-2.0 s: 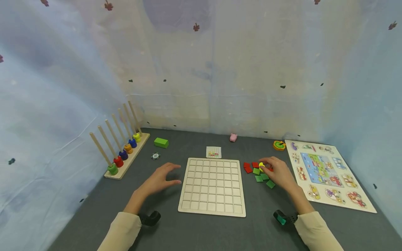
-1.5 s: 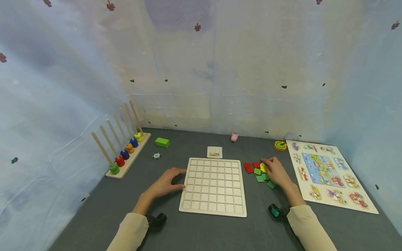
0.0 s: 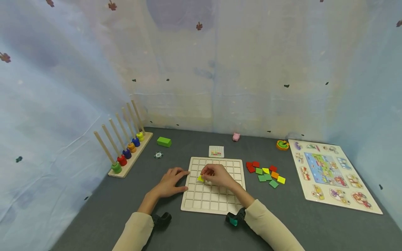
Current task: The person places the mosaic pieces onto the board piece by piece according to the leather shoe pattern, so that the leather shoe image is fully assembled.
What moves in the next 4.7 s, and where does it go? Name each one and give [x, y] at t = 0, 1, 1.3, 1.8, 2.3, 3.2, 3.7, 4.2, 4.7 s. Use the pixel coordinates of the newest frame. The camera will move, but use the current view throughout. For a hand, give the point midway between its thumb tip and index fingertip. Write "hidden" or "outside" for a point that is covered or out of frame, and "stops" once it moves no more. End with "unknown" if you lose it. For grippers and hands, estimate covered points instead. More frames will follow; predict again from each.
yellow rounded mosaic tile: [266, 171] [266, 171] [266, 171] [266, 171] [267, 169] [224, 174] [215, 181] stops
right hand: [200, 177] [213, 174] [234, 169] [258, 167] [261, 170] [221, 175] [213, 180] [213, 182] [235, 173]

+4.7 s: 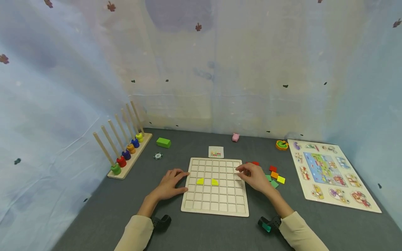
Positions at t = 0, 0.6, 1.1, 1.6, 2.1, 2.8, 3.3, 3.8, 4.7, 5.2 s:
orange square mosaic tile: [274, 175] [275, 175] [275, 175] [266, 172] [230, 179] [201, 190] stops
right hand: [235, 173] [262, 174] [271, 175] [262, 173] [228, 181] [200, 193] [197, 192] [197, 189] [238, 176] [262, 175]

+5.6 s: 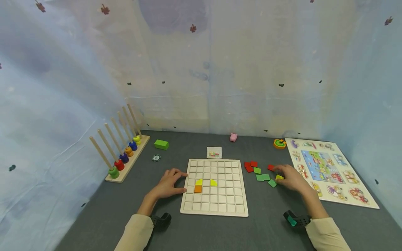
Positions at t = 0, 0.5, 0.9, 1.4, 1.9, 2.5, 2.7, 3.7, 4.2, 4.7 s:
yellow square mosaic tile: [279, 178] [279, 178] [268, 171] [235, 176] [209, 190] [205, 190] stops
right hand: [272, 177] [276, 180] [266, 173] [233, 178] [207, 192] [204, 193] [203, 193] [237, 173] [250, 169] [254, 170]

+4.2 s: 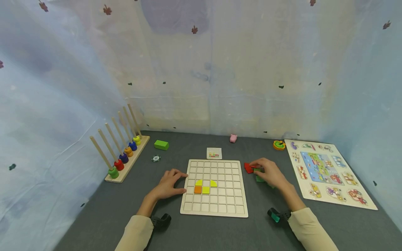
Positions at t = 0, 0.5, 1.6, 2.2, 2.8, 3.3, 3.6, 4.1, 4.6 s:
green square mosaic tile: [259, 179] [259, 179] [250, 176] [212, 192] [202, 200] [197, 198] stops
right hand: [250, 170] [253, 170] [246, 178] [208, 194] [200, 204] [196, 203] stops

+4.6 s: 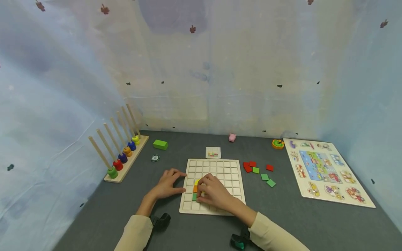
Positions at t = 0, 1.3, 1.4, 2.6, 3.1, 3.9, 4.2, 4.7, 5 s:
red square mosaic tile: [252, 164] [252, 164] [252, 164] [240, 166] [214, 188] [204, 198] stops
right hand: [195, 201] [247, 165] [248, 165] [235, 168] [210, 190] [203, 201] [203, 201] [218, 183] [232, 172]

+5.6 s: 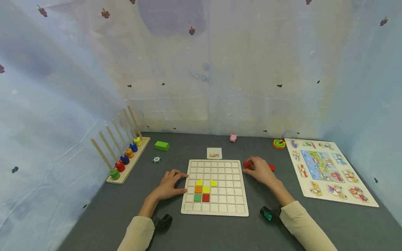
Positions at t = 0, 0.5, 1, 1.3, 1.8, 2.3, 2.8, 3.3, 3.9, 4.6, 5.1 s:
red square mosaic tile: [248, 169] [248, 169] [236, 173] [224, 185] [215, 198] stops
light green square mosaic tile: [260, 174] [260, 174] [260, 174] [260, 174] [260, 174] [260, 174] [260, 174] [260, 174] [261, 175] [235, 186] [225, 197]
right hand: [243, 167] [245, 170] [232, 175] [220, 187] [212, 201] [212, 201] [230, 184] [253, 176] [256, 176] [231, 189] [221, 202]

